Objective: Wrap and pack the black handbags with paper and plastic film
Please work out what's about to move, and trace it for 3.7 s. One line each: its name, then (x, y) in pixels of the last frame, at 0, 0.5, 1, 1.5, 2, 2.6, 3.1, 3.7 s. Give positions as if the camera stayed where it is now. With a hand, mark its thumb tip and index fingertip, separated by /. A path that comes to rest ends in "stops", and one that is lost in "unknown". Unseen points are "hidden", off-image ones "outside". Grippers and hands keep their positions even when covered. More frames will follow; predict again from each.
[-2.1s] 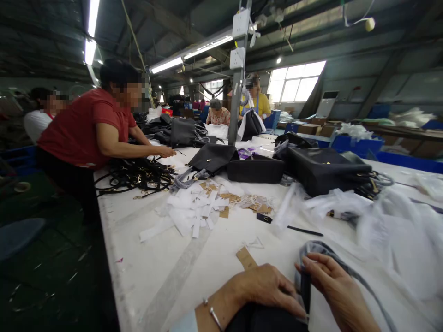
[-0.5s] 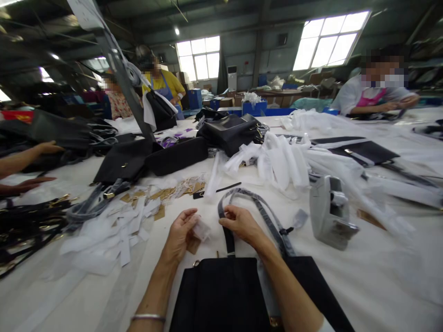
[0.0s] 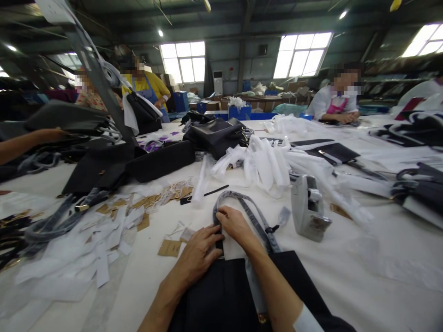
black handbag: (232, 295) (237, 315) (245, 324) (256, 308) (247, 291) (260, 299) outside (247, 285)
left hand: (220, 252)/(227, 238) (220, 250)/(225, 237) (219, 249)/(224, 238) (259, 230)/(264, 229) (262, 219)/(265, 222) (261, 218)/(263, 216) (217, 230)/(217, 216) (230, 197)/(232, 196)
right hand: (219, 214)/(215, 216) (230, 213)/(229, 214) (261, 233)/(266, 229) (272, 247)/(262, 239) (269, 232)/(277, 239) (278, 247)/(284, 258) (278, 262)/(283, 249) (257, 199)/(254, 198)

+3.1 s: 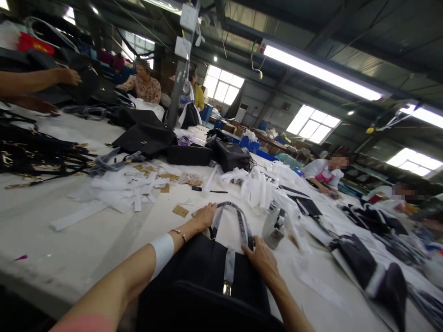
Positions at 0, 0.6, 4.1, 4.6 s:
black handbag: (208, 286) (218, 257) hidden hidden
left hand: (213, 213)/(216, 206) (227, 198)/(228, 199) unknown
right hand: (246, 244)/(250, 241) (245, 207)/(242, 207) unknown

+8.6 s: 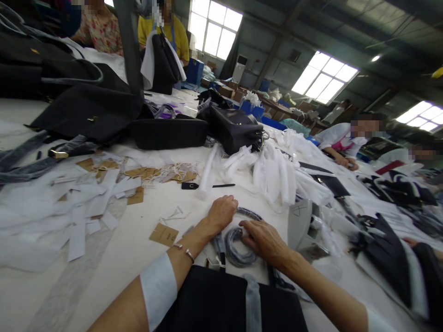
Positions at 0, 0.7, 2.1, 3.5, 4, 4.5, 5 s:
black handbag: (232, 302) (233, 301) (217, 291) hidden hidden (231, 302) (232, 305)
coiled strap in plastic film: (239, 247) (241, 223) (242, 227) hidden hidden (243, 223) (242, 222)
small paper strip: hidden hidden hidden (65, 226) (101, 208) (234, 201) (243, 226)
left hand: (234, 208)/(235, 210) (238, 207)/(235, 208) (241, 218)/(239, 210) unknown
right hand: (246, 236)/(241, 230) (243, 214)/(242, 206) (243, 214)/(242, 210) (86, 239)/(76, 242) (106, 213)/(104, 206) (235, 199)/(236, 197) (252, 228)/(253, 228)

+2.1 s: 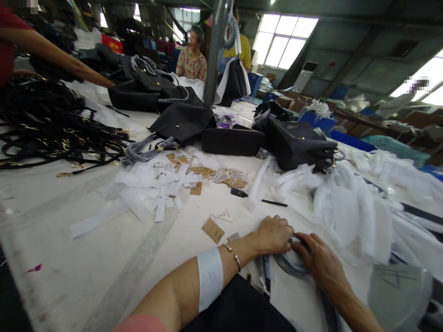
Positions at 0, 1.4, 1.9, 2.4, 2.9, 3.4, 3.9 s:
black handbag: (253, 312) hidden hidden outside outside outside outside
coiled strap in plastic film: (292, 256) hidden hidden (295, 253) (294, 251) stops
small paper strip: hidden (158, 195) (180, 189) (294, 222) (298, 255) (306, 234) (297, 240)
right hand: (296, 241)/(293, 236) (167, 209)/(161, 209) (183, 195)/(181, 189) (297, 220)/(296, 219) (311, 263)/(311, 264) (309, 241)/(304, 242) (298, 252)/(294, 255)

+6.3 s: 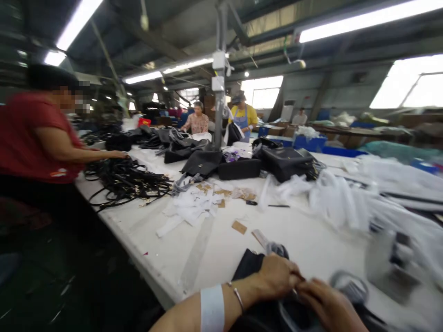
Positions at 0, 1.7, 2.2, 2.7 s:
black handbag: (267, 309) hidden hidden (256, 302)
coiled strap in plastic film: (296, 312) hidden hidden (284, 285)

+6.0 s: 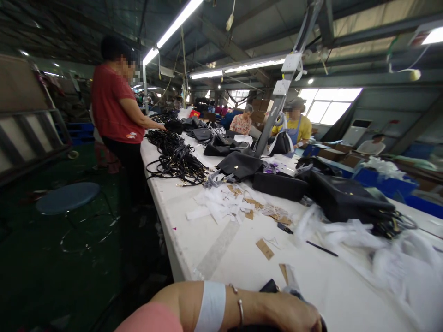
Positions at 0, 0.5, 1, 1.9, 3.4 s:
black handbag: hidden (264, 328) outside outside outside

